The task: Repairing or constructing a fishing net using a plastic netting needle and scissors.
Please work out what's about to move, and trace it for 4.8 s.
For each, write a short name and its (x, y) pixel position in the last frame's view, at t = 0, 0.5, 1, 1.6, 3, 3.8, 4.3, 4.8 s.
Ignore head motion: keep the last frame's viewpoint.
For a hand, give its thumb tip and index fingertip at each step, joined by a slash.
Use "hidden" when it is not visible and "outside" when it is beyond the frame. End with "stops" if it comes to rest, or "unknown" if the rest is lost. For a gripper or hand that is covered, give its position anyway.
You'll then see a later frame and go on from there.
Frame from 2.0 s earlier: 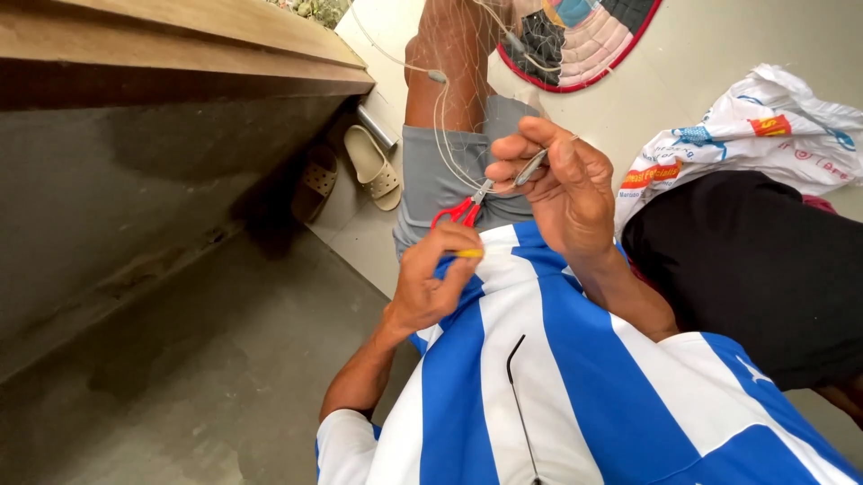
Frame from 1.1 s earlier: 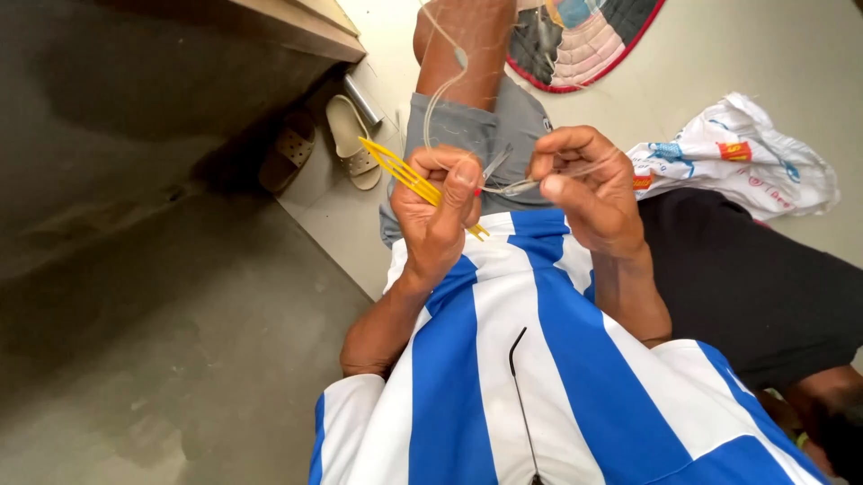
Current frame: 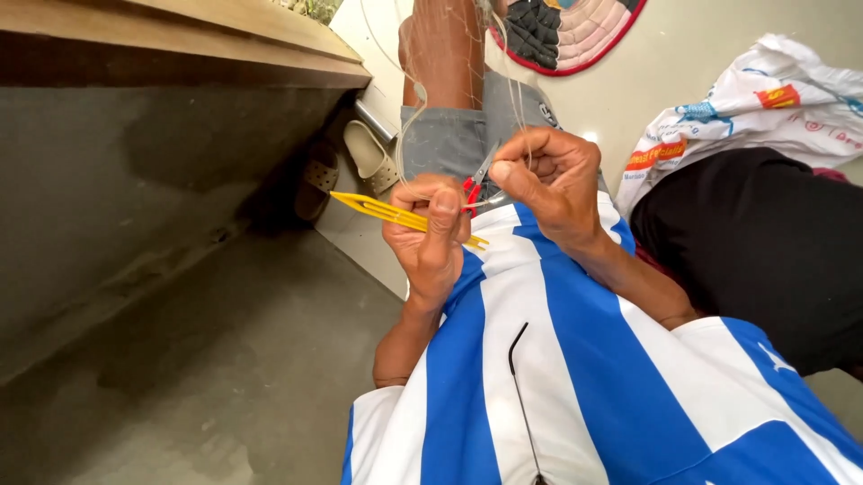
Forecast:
yellow plastic netting needle: (409, 220) (399, 212) (398, 188) (393, 183) (496, 130) (402, 130) (357, 117) (307, 241)
clear fishing net with weighted line: (483, 141) (465, 127) (459, 107) (444, 103) (455, 70) (466, 66) (470, 72) (462, 104)
left hand: (448, 193)/(444, 192) (430, 184)/(428, 184) (431, 159)/(427, 157) (439, 165)/(435, 156) (506, 124)/(566, 87) (410, 124)/(471, 116) (320, 107)/(379, 95) (292, 280)/(299, 226)
right hand: (497, 166)/(500, 158) (499, 151)/(505, 141) (526, 128)/(513, 128) (497, 123)/(497, 108) (544, 126)/(516, 109) (535, 160)/(499, 153) (495, 179)/(492, 182) (506, 163)/(502, 160)

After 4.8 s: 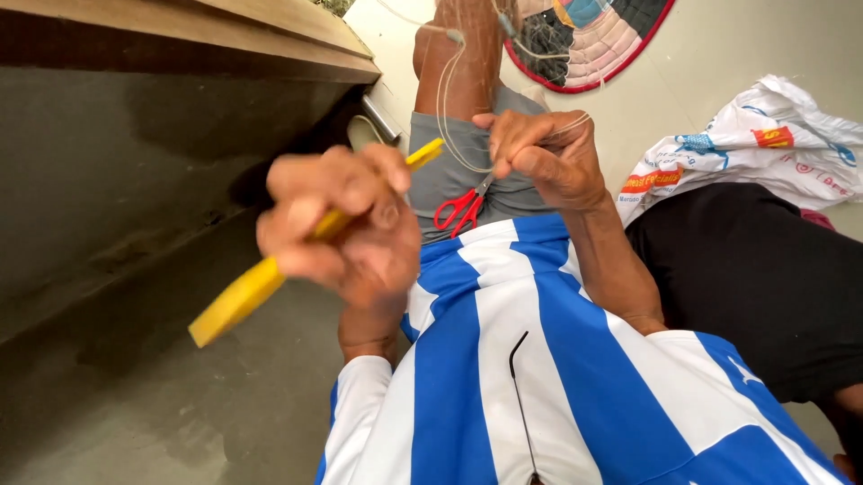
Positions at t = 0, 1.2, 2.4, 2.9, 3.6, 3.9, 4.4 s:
yellow plastic netting needle: (324, 229) (421, 212) (362, 210) (347, 209) (313, 198) (293, 197) (262, 202)
clear fishing net with weighted line: (479, 105) (476, 122) (476, 113) (477, 111) stops
left hand: (305, 267)/(318, 213) (472, 185)/(467, 177) (416, 183)/(410, 182) (397, 182)/(392, 183) (356, 170)/(355, 173) (334, 168)/(334, 172) (287, 170)/(291, 173)
right hand: (517, 167)/(513, 165) (504, 179)/(514, 173) (509, 171)/(515, 163) (499, 172)/(507, 168) stops

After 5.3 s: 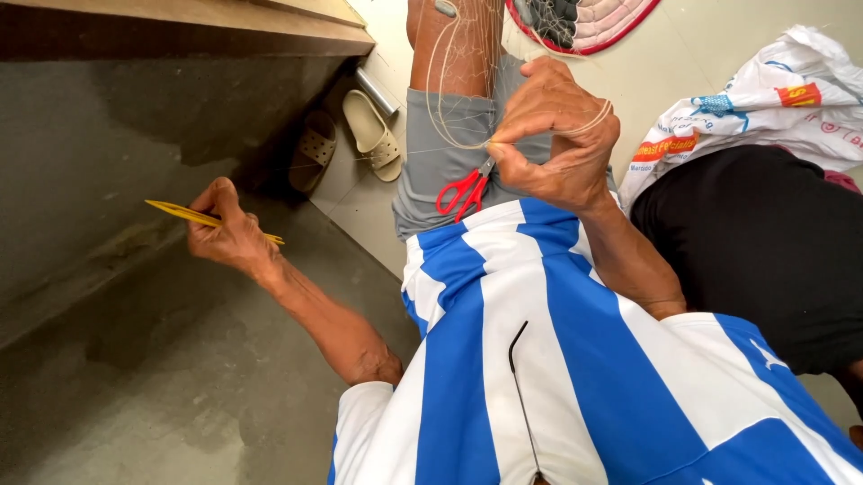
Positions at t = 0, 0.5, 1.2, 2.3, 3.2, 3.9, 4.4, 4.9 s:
yellow plastic netting needle: (209, 221) (192, 232) (332, 223) (458, 158) (472, 241) (440, 208) (328, 282) (219, 327)
clear fishing net with weighted line: (468, 88) (467, 90) (458, 100) (478, 47) (432, 67) (456, 65) (466, 56) (452, 77)
left hand: (220, 183)/(225, 192) (202, 198)/(209, 213) (354, 201)/(339, 184) (505, 162)/(527, 143) (436, 256)/(461, 239) (425, 215)/(365, 184) (346, 313)/(311, 315) (239, 311)/(203, 318)
right hand: (494, 151)/(502, 147) (496, 150)/(504, 149) (512, 144)/(513, 146) (501, 162)/(495, 149) (495, 131)/(494, 125) (524, 127)/(524, 116) (525, 99)/(531, 98) (508, 105)/(509, 92)

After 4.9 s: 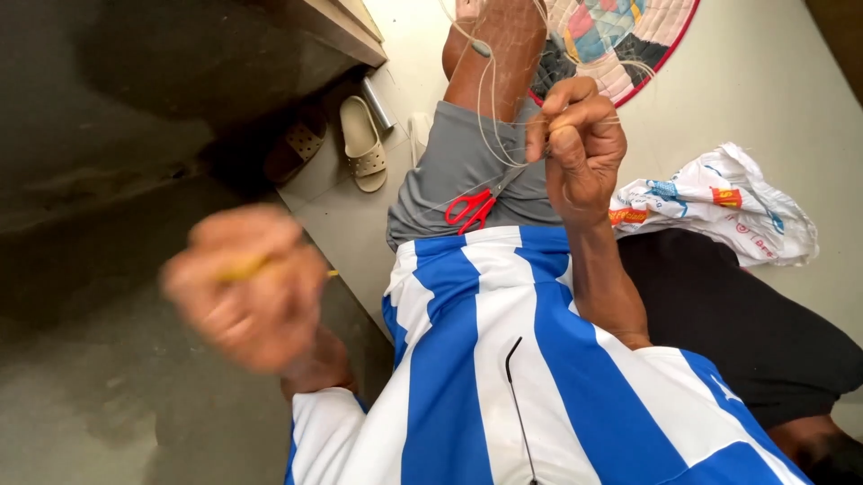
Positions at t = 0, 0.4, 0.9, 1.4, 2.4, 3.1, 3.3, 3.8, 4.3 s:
yellow plastic netting needle: (259, 269) (453, 283) (384, 279) (337, 297) (468, 228) (466, 236) (466, 251) (484, 237) (454, 225)
clear fishing net with weighted line: (514, 100) (511, 86) (508, 74) (504, 85) (525, 113) (519, 136) (518, 137) (510, 116) (520, 110)
left hand: (278, 260)/(249, 255) (491, 300)/(518, 286) (431, 283)/(435, 276) (380, 292)/(392, 273) (519, 191)/(515, 176) (519, 225)/(545, 212) (524, 248)/(550, 234) (547, 229)/(568, 211) (517, 189)/(506, 159)
right hand: (557, 136)/(559, 126) (541, 125)/(539, 118) (536, 118)/(540, 114) (529, 127)/(533, 126) (562, 162)/(558, 160) (550, 182)/(547, 181) (552, 176)/(545, 180) (568, 196)/(534, 187) (547, 176)/(540, 178)

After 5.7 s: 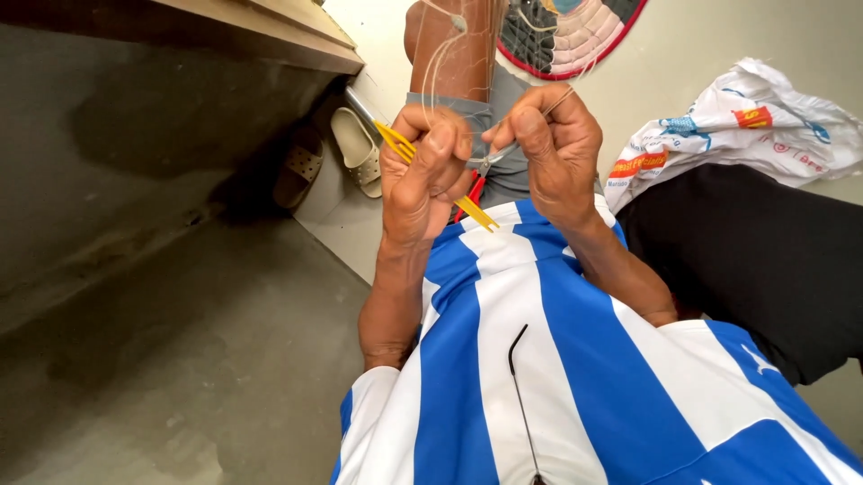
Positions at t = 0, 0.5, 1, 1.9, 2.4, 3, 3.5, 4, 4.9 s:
yellow plastic netting needle: (436, 176) (418, 185) (412, 189) (468, 158) (487, 162) (472, 258) (238, 358) (397, 207) (458, 207)
clear fishing net with weighted line: (469, 88) (471, 97) (463, 95) (497, 58) (485, 69) (478, 70) (486, 63) (477, 90) (486, 97)
left hand: (440, 140)/(441, 139) (405, 199)/(427, 119) (477, 152)/(468, 144) (533, 154)/(562, 104) (528, 183)/(523, 158) (489, 266)/(504, 234) (143, 445)/(134, 459) (453, 176)/(429, 123) (500, 149)/(510, 139)
right hand: (524, 122)/(517, 117) (531, 122)/(530, 120) (530, 129)/(527, 124) (512, 123)/(498, 131) (497, 149)/(482, 132) (528, 137)/(528, 80) (520, 136)/(531, 81) (519, 153)/(533, 94) (494, 171)/(522, 105)

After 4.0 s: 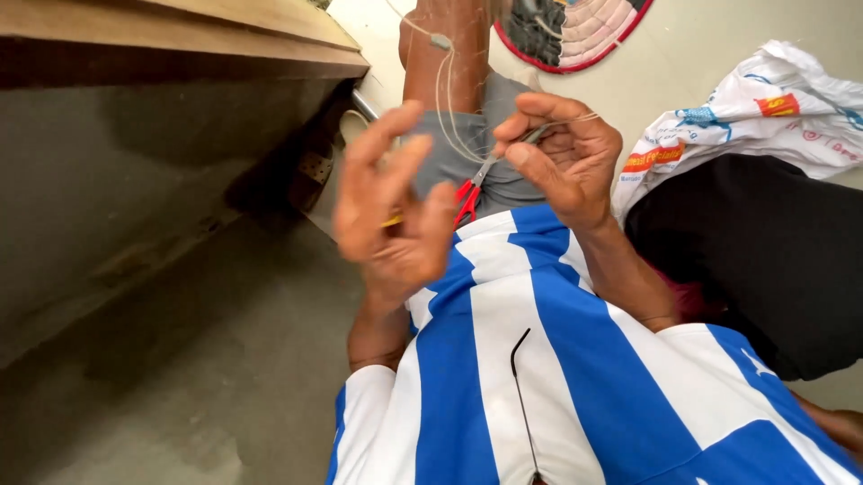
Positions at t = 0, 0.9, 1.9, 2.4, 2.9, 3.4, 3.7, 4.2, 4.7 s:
yellow plastic netting needle: (391, 218) (447, 218) (427, 195) (408, 199) (428, 202) (433, 234) (326, 276) (359, 128) (417, 89)
clear fishing net with weighted line: (469, 97) (475, 107) (464, 72) (468, 67) (485, 77) (494, 92) (496, 70) (501, 56) (537, 41)
left hand: (446, 185)/(417, 137) (486, 160)/(495, 150) (486, 155)/(499, 152) (449, 158)/(458, 149) (515, 181)/(520, 177) (525, 211)/(541, 203) (459, 237)/(451, 205) (492, 146)/(535, 83) (574, 113)/(573, 126)
right hand: (515, 157)/(526, 99) (490, 176)/(515, 110) (479, 113)/(485, 112) (593, 101)/(586, 30) (567, 127)/(537, 126) (500, 177)/(550, 162) (536, 132)/(578, 121) (568, 164)/(582, 146) (571, 152)/(591, 135)

